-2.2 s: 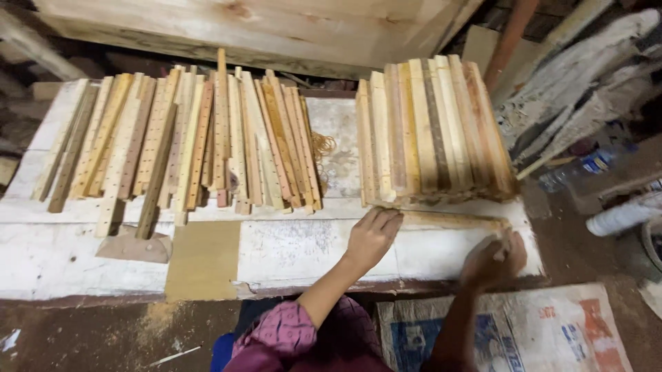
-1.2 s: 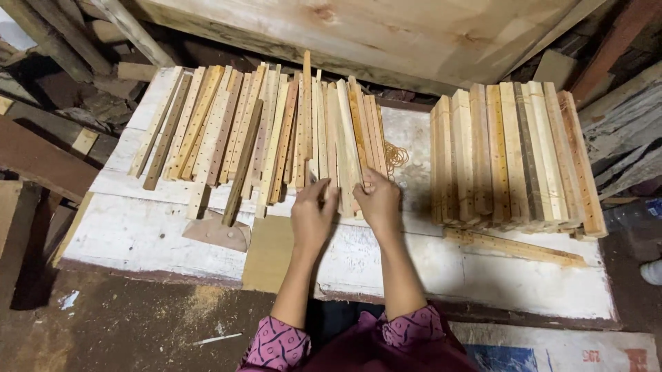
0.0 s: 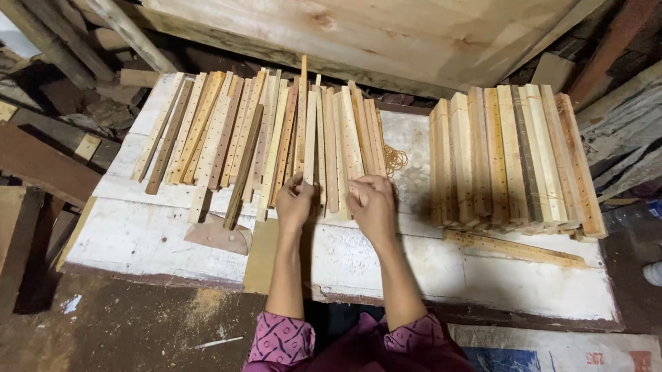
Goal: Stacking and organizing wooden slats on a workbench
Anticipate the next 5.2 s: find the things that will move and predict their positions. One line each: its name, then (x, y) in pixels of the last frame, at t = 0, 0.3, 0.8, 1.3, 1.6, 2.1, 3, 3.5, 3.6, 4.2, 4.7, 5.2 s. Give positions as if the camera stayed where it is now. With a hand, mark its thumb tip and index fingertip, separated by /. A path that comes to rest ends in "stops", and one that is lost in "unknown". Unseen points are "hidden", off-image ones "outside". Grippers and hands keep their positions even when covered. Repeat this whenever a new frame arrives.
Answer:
pale drilled wooden slat bundle: (310, 143) (308, 161) (324, 174) (321, 204) (353, 218) (340, 234) (322, 237) (319, 240) (318, 242) (329, 251) (335, 271) (311, 263)
tan rubber band: hidden hidden hidden hidden hidden hidden (398, 161) (398, 190) (399, 200) (373, 239) (409, 256) (389, 242)
left hand: (310, 192)/(304, 178) (302, 199)/(307, 196) (322, 216)/(325, 211) (324, 264)/(317, 249) (308, 273)/(308, 255) (347, 245)/(344, 224) (362, 230)/(360, 212) (358, 230)/(356, 211) (358, 233)/(356, 214) (367, 233)/(365, 209) (386, 273)/(391, 256) (368, 263)/(370, 243)
right hand: (348, 200)/(347, 182) (335, 207)/(334, 188) (333, 231)/(337, 224) (343, 223)/(347, 202) (376, 197)/(398, 169) (390, 212)/(419, 190) (398, 164)/(403, 164) (405, 182)/(404, 171) (413, 197)/(406, 182) (388, 267)/(385, 278) (407, 233)/(391, 222) (394, 247)/(400, 224)

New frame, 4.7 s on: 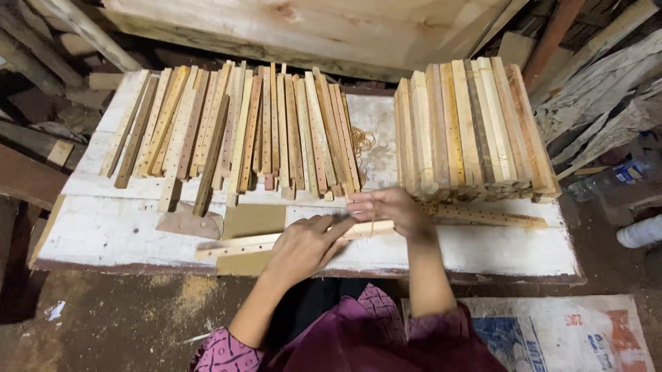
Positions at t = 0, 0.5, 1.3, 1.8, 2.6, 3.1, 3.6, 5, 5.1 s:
pale drilled wooden slat bundle: (296, 240) (277, 237) (312, 158) (285, 205) (287, 210) (302, 212) (302, 230) (491, 230) (490, 226)
tan rubber band: (372, 223) (351, 210) (280, 232) (235, 246) (233, 247) (238, 243) (234, 252) hidden hidden
tan rubber band: hidden hidden hidden hidden (362, 143) (354, 199) (361, 207) hidden hidden
left hand: (344, 236)/(350, 221) (328, 229)/(331, 212) (321, 171)/(311, 158) (306, 200)/(297, 188) (315, 202)/(302, 193) (329, 208)/(320, 192) (334, 227)/(331, 210) (456, 226)/(461, 222) (460, 224)/(462, 220)
right hand: (368, 200)/(354, 193) (358, 216)/(363, 194) (333, 239)/(331, 230) (362, 147)/(363, 144) (373, 149)/(372, 140) (358, 200)/(352, 199) (384, 189)/(373, 175) (541, 239)/(555, 231) (543, 236)/(557, 227)

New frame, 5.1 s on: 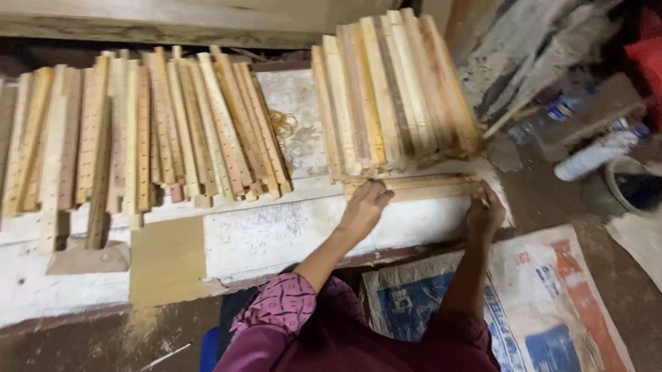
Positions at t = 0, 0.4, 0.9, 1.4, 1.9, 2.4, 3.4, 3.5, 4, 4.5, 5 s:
tan drilled wooden slat bundle: hidden hidden hidden hidden hidden (184, 184) (199, 227) (201, 233) (200, 211) (215, 222) (204, 234)
thin pinkish wooden slat: hidden hidden hidden hidden (129, 229) (134, 259) (131, 274) (116, 277) hidden hidden hidden
left hand: (390, 198)/(392, 194) (346, 207)/(346, 203) (135, 214)/(127, 208) (161, 214)/(162, 203) (195, 230)/(194, 216) (197, 248)/(198, 234) (186, 245)/(184, 239) (177, 240)/(175, 235) (202, 228)/(194, 198) (225, 230)/(228, 203) (243, 213)/(239, 192)
right hand: (476, 191)/(487, 180) (438, 196)/(450, 186) (186, 216)/(200, 209) (181, 203)/(196, 202) (181, 256)/(196, 244) (194, 223)/(207, 197) (203, 263)/(206, 267) (213, 272)/(211, 274) (225, 277)/(225, 270) (270, 171)/(285, 139) (263, 178)/(271, 160)

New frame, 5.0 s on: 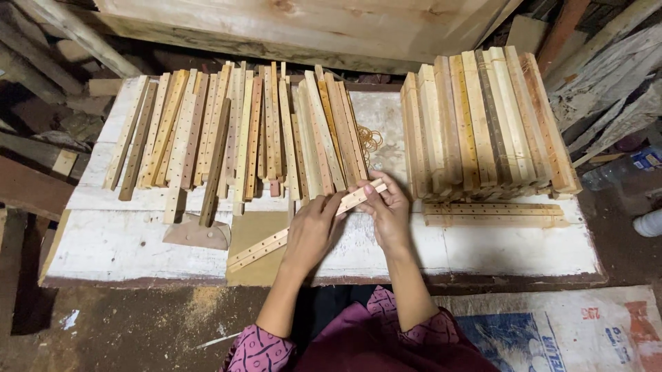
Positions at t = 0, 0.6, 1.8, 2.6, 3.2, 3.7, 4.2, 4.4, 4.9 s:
tan drilled wooden slat bundle: (308, 225) (288, 219) (304, 238) (310, 263) (303, 174) (332, 174) (315, 211) (310, 211) (293, 220)
tan rubber band: hidden (366, 141) (348, 224) (350, 219) hidden hidden (261, 246) (257, 238) (241, 251)
left hand: (344, 213)/(343, 194) (324, 211)/(325, 190) (339, 231)/(340, 207) (345, 251)/(346, 228) (328, 204)/(284, 186) (331, 197)/(325, 175) (331, 215)/(322, 196) (336, 212)/(323, 195) (333, 203)/(323, 187)
right hand: (370, 184)/(376, 169) (365, 143)/(367, 139) (349, 250)/(347, 245) (384, 203)/(366, 193) (373, 225)/(374, 212) (384, 187)/(387, 171) (371, 170)/(391, 146) (370, 176)/(390, 155) (374, 139)/(374, 135)

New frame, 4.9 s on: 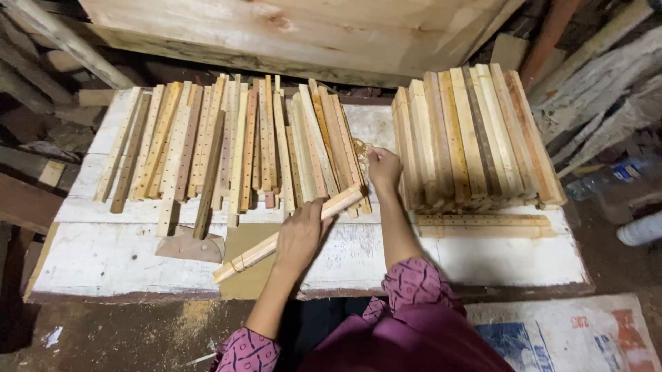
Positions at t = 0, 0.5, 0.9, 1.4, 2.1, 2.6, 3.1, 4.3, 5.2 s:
tan drilled wooden slat bundle: (289, 234) (288, 235) (289, 240) (303, 245) (312, 260) (303, 265) (487, 256) (496, 240) (496, 240)
tan rubber band: (236, 265) (235, 264) (233, 267) (245, 265) (255, 276) (243, 290) hidden hidden hidden
tan rubber band: (369, 153) (368, 149) (371, 182) (375, 217) (373, 241) (369, 239) hidden hidden hidden
left hand: (329, 216)/(319, 200) (327, 222)/(322, 204) (334, 230)/(327, 210) (357, 241)/(353, 222) (369, 253)/(370, 234) (359, 260)/(359, 239) (428, 262)/(436, 247) (280, 207)/(277, 195) (241, 199)/(222, 183)
right hand: (368, 153)/(369, 149) (368, 151)/(373, 150) (376, 188)/(380, 173) (387, 216)/(393, 198) (398, 223)/(386, 209) (387, 244)/(390, 211) (547, 271)/(548, 257) (422, 224)/(418, 223) (309, 180)/(308, 169)

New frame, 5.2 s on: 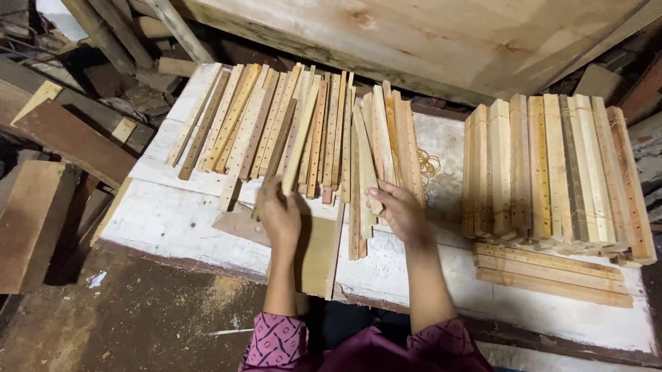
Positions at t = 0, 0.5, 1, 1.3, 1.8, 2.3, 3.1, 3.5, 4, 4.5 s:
cream drilled wooden slat bundle: (366, 158) (368, 164) (373, 174) (371, 190) (366, 189) (385, 183) (369, 186) (376, 200) (409, 232) (405, 257)
whitish wooden slat: (385, 139) (383, 141) (386, 151) (391, 160) stops
left hand: (297, 195)/(283, 177) (355, 233)/(350, 208) (368, 249)/(349, 232) (371, 250)/(354, 230) (366, 226)/(359, 220) (378, 234)/(364, 212) (362, 258)/(359, 233) (383, 227)/(362, 208) (413, 252)/(396, 227) (408, 261)/(413, 236)
right hand: (371, 190)/(369, 178) (377, 199)/(379, 183) (382, 209)/(388, 193) (376, 235)/(384, 214) (372, 245)/(377, 227) (401, 225)/(403, 210) (368, 222)/(377, 210) (370, 263)/(378, 242) (462, 231)/(505, 195) (466, 224)/(497, 198)

